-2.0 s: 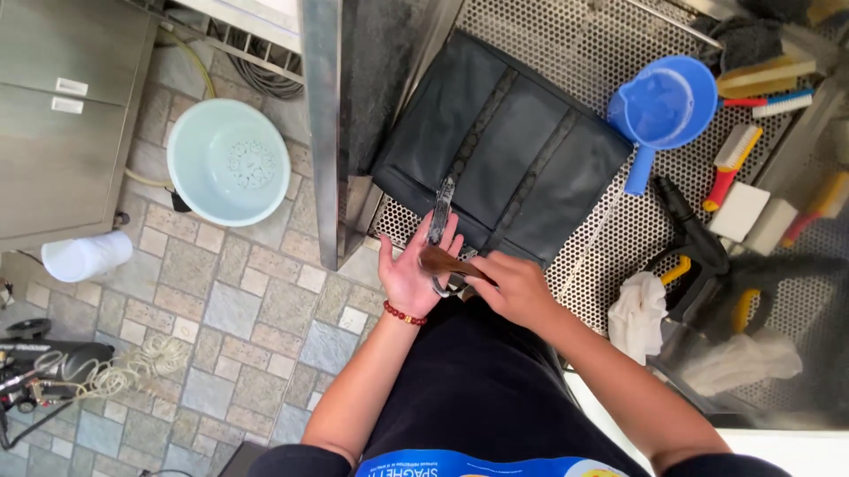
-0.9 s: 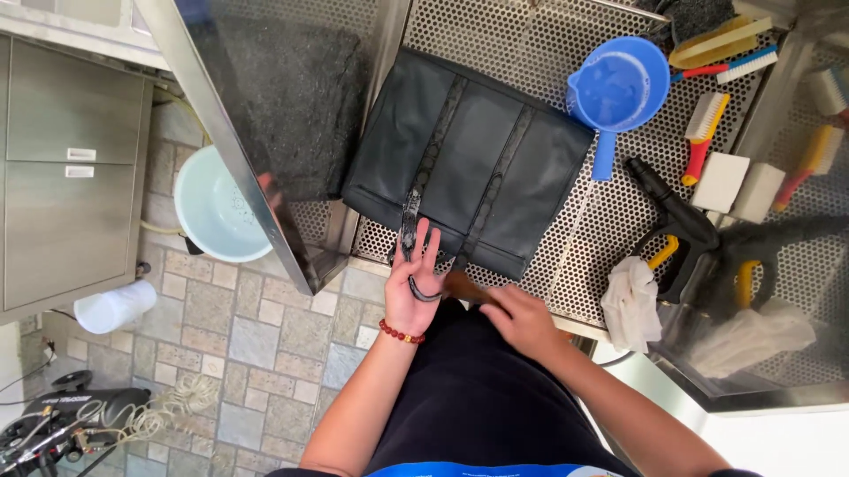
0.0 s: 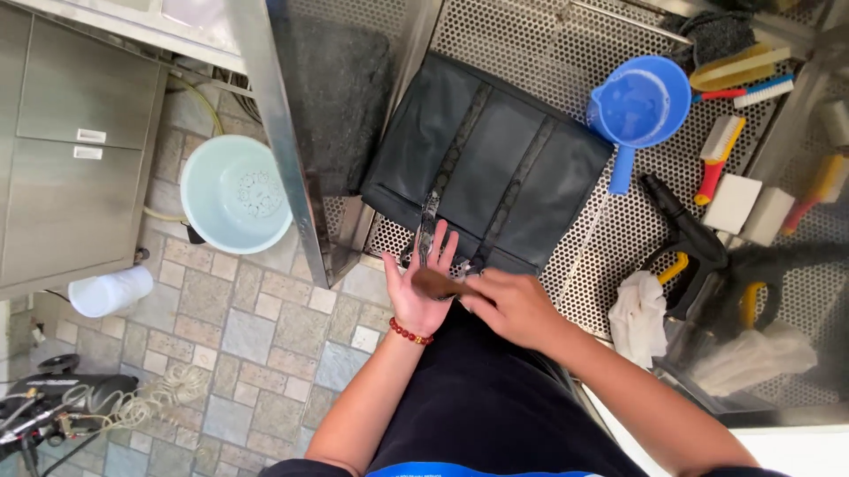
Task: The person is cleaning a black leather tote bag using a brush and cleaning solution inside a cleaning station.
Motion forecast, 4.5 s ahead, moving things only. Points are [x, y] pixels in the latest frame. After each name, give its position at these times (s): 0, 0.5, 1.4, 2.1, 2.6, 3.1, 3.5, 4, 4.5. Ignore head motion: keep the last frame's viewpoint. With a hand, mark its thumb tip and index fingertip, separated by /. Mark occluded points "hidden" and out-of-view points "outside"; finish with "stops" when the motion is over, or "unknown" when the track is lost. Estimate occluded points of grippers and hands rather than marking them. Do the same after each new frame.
brown wooden brush: [448, 286] [451, 276] [481, 298] [512, 246] [516, 227] [537, 203] [515, 250] [516, 248] [518, 235]
left hand: [381, 252]/[425, 221] [375, 250]/[432, 217] [430, 280]/[429, 228] [425, 283]/[428, 232] [425, 282]/[427, 232] [460, 251]/[469, 237] [485, 256]/[486, 252] [487, 260]/[490, 247] [481, 264]/[485, 241]
right hand: [466, 303]/[464, 285] [466, 294]/[466, 278] [492, 317]/[495, 299] [526, 256]/[522, 241] [528, 218]/[541, 219] [537, 221]/[555, 223] [526, 255]/[534, 245] [533, 237]/[540, 239] [537, 228]/[545, 226]

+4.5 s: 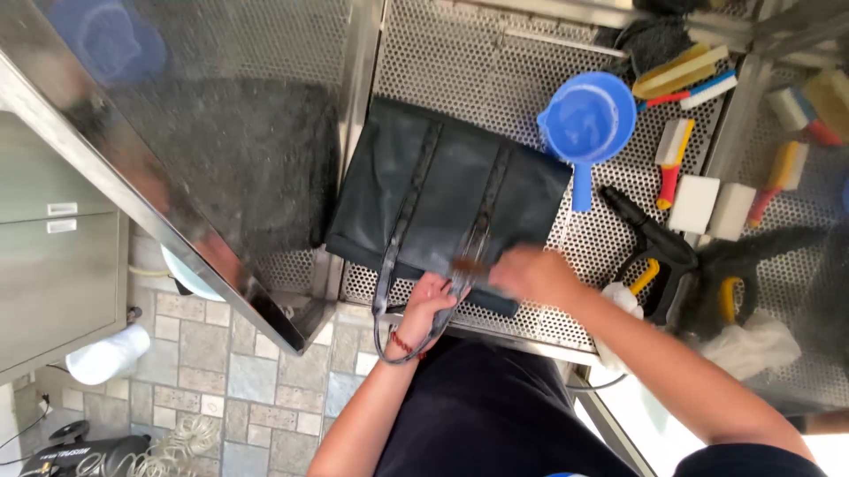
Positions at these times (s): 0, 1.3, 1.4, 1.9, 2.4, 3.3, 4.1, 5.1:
black leather tote bag: [448, 201] [450, 231] [450, 232] [448, 234] [448, 232] [457, 236] [452, 231] [455, 220]
brown wooden brush: [483, 269] [505, 237] [533, 208] [535, 201] [520, 193] [498, 234] [494, 278] [483, 306]
left hand: [452, 299]/[454, 274] [444, 327]/[448, 287] [443, 327]/[446, 287] [443, 329]/[447, 290] [447, 329]/[449, 288] [446, 334]/[448, 291] [442, 330]/[445, 282] [411, 293]/[440, 290]
right hand: [500, 261]/[509, 256] [528, 226]/[530, 224] [526, 234]/[535, 231] [535, 222]/[535, 219] [520, 214]/[526, 209] [505, 241]/[506, 223] [511, 282]/[514, 275] [497, 314]/[499, 293]

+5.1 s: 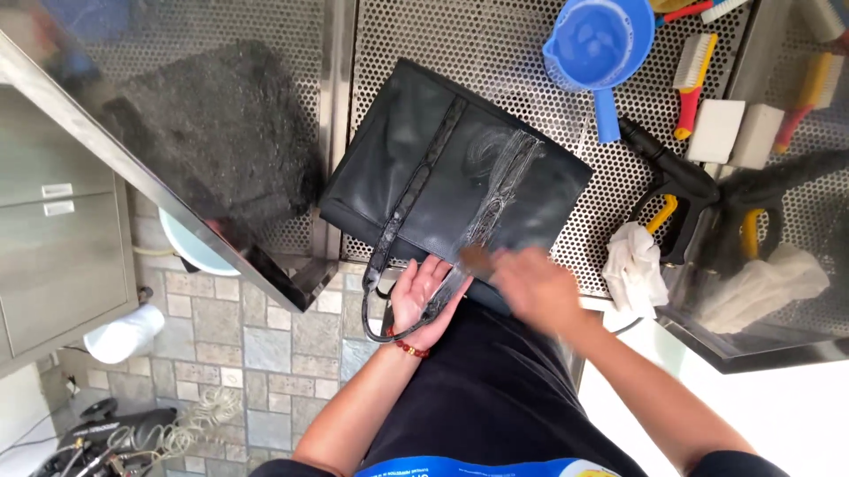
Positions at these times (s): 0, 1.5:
brown wooden brush: [488, 266] [598, 244]
white cloth: [634, 270] [652, 269]
left hand: [413, 258]/[443, 254] [410, 258]/[431, 236]
right hand: [503, 273]/[504, 252] [644, 283]/[652, 259]

